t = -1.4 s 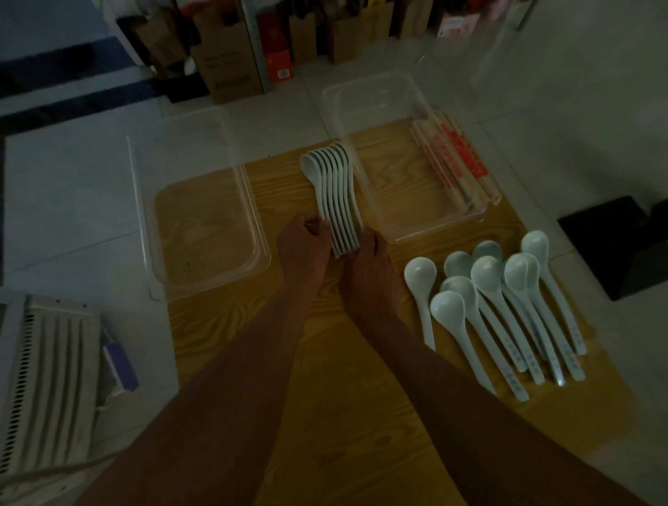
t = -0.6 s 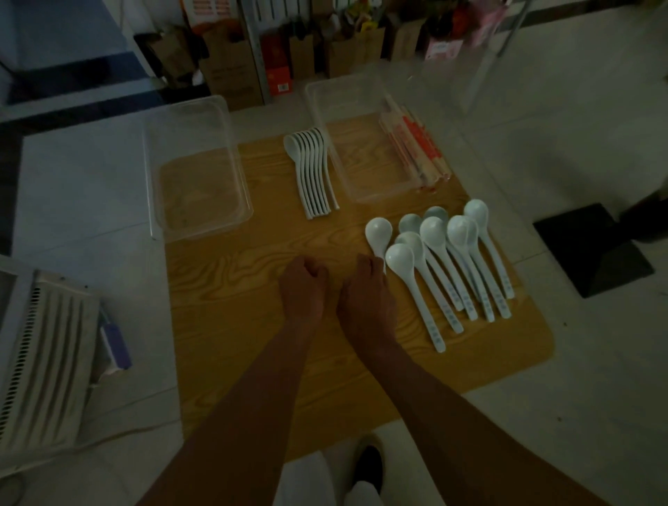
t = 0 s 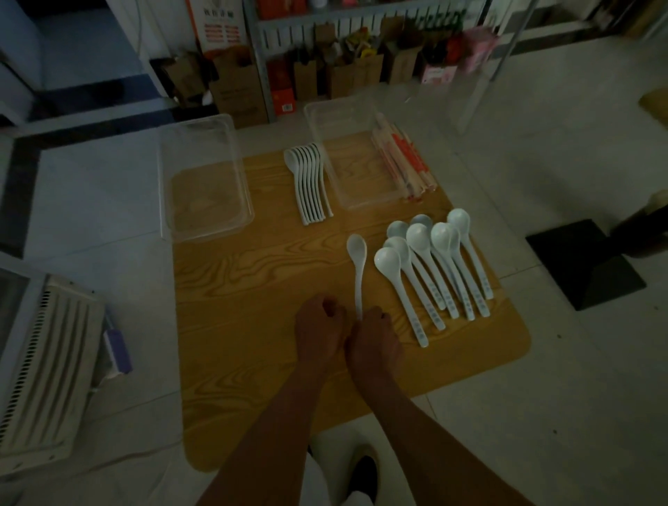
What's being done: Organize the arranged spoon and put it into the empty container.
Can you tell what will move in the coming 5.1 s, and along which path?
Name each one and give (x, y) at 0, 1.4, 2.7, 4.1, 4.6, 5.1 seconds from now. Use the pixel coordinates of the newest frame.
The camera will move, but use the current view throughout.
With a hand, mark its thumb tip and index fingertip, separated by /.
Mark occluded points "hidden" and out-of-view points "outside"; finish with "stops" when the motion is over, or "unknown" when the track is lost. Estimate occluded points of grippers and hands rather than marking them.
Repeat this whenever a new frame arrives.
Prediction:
white ceramic spoon: (359, 273) (278, 184) (287, 186) stops
white ceramic spoon: (402, 293) (402, 293) (402, 293) (393, 291) (324, 278) (286, 234)
left hand: (338, 303)/(336, 299) (291, 204)/(286, 203) (295, 208)/(291, 198) (345, 307)/(338, 299) (339, 302)/(334, 302) (298, 249)/(292, 253)
right hand: (359, 319)/(366, 317) (306, 212)/(332, 194) (318, 218)/(331, 201) (408, 324)/(410, 322) (349, 304)/(349, 311) (317, 256)/(317, 258)

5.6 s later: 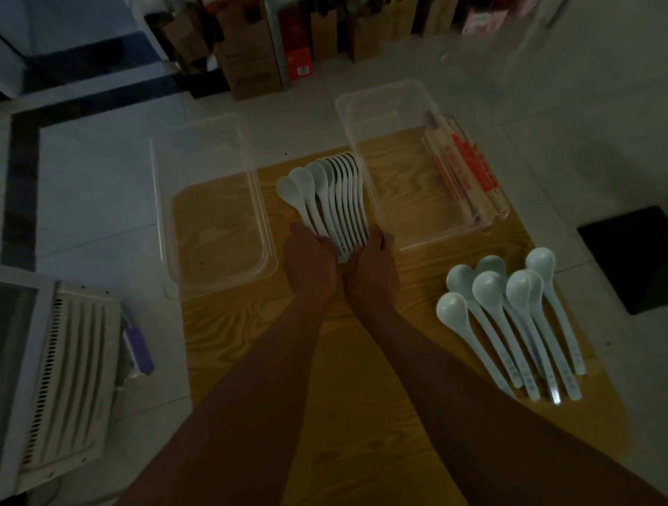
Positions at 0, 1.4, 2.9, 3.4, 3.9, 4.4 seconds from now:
white ceramic spoon: (304, 214) (316, 207) (309, 220) stops
white ceramic spoon: (477, 346) (477, 346) (453, 364) (360, 353) (321, 295) (300, 238)
left hand: (314, 234)/(305, 232) (324, 236)/(316, 230) (374, 382)/(365, 366) (375, 385)/(369, 384) (333, 324)/(326, 320) (314, 261)/(306, 265)
right hand: (355, 242)/(374, 224) (358, 259)/(373, 235) (478, 415)/(475, 412) (390, 394)/(390, 401) (348, 332)/(343, 353) (352, 275)/(372, 252)

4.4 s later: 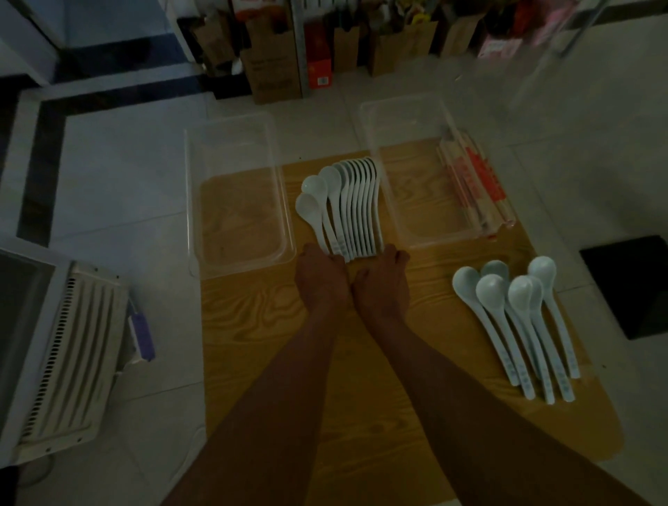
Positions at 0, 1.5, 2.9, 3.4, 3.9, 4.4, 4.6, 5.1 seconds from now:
white ceramic spoon: (318, 230) (321, 211) (316, 199) hidden hidden hidden hidden hidden
white ceramic spoon: (486, 322) (486, 322) (330, 245) (316, 210) (316, 205) (320, 206) stops
left hand: (330, 252)/(321, 256) (338, 240)/(324, 226) (349, 305)/(349, 305) (326, 245)/(328, 251) (327, 233)/(314, 233) (328, 240)/(323, 230) (330, 238)/(327, 230) (326, 230)/(323, 230)
right hand: (364, 268)/(384, 249) (390, 285)/(400, 263) (334, 271)/(339, 273) (357, 232)/(367, 225) (354, 235)/(386, 211) (355, 243)/(379, 219) (359, 244)/(379, 220) (361, 244)/(380, 219)

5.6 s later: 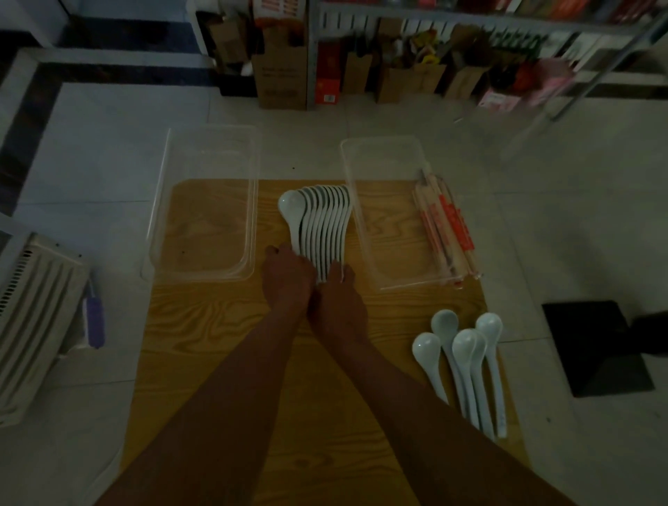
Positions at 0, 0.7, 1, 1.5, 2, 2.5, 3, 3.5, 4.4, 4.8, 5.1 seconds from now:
white ceramic spoon: (437, 381) (437, 381) (437, 381) (437, 381) (449, 399) (390, 394) (280, 277) (278, 235) (274, 237) (271, 243) (271, 243)
left hand: (297, 255)/(290, 251) (297, 258)/(292, 247) (294, 259)/(291, 247) (299, 255)/(291, 250) (301, 301)/(292, 286) (301, 340)/(306, 326) (286, 339)/(286, 328) (291, 289)/(290, 289) (294, 275)/(279, 269) (293, 295)/(275, 283) (292, 313)/(269, 298)
right hand: (310, 288)/(335, 262) (398, 294)/(392, 274) (381, 286)/(378, 274) (423, 313)/(418, 289) (449, 417)/(456, 416) (392, 416)/(395, 428) (284, 308)/(291, 318) (291, 264)/(293, 268) (309, 277)/(316, 282) (348, 315)/(346, 325) (431, 353)/(429, 371)

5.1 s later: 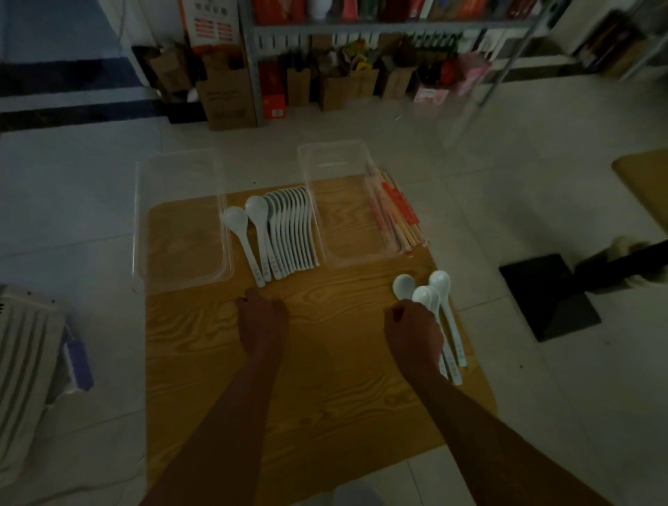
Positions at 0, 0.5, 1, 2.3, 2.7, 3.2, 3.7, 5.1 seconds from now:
white ceramic spoon: (426, 305) (430, 325) (418, 333) (257, 225) (258, 225) (259, 228) (260, 228) hidden
left hand: (274, 299)/(252, 291) (292, 315)/(283, 305) (314, 326)/(306, 316) (254, 265)/(255, 268) (257, 267)/(248, 268) (259, 266)/(256, 271) (254, 262)/(259, 268) (265, 255)/(244, 257)
right hand: (393, 307)/(393, 321) (436, 347)/(442, 353) (417, 361)/(420, 363) (252, 249)/(256, 249) (261, 247)/(258, 252) (277, 252)/(278, 249) (270, 252)/(280, 254) (280, 254)/(280, 257)

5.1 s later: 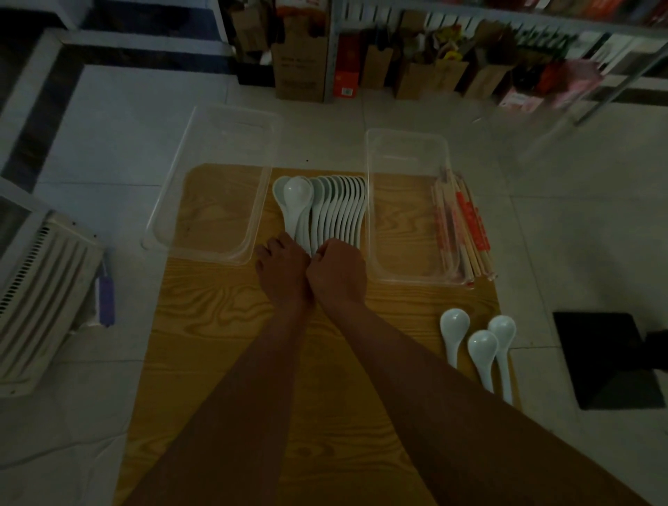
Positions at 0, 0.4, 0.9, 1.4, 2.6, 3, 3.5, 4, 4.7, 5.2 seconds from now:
white ceramic spoon: (452, 353) (452, 353) (452, 353) (452, 353) (452, 353) (452, 353) (452, 353) (452, 353) (394, 348) (285, 339)
white ceramic spoon: (485, 376) (485, 376) (485, 376) (485, 376) (485, 376) (485, 376) (485, 376) (485, 376) (416, 380) (323, 374)
white ceramic spoon: (504, 361) (504, 361) (504, 361) (504, 361) (504, 361) (504, 361) (504, 361) (510, 373) (431, 361) (337, 349)
left hand: (303, 248)/(279, 244) (303, 247)/(289, 243) (307, 254)/(300, 250) (303, 237)/(293, 221) (299, 233)/(299, 225) (301, 249)/(296, 242) (340, 344)/(338, 327) (431, 384)/(424, 373) (401, 383)/(400, 390) (286, 376)/(277, 376)
right hand: (320, 251)/(318, 256) (314, 244)/(320, 246) (311, 242)/(320, 241) (314, 236)/(322, 241) (323, 255)/(329, 254) (328, 288)/(330, 275) (480, 397)/(483, 393) (507, 391)/(512, 398) (423, 379)/(423, 395) (334, 371)/(343, 370)

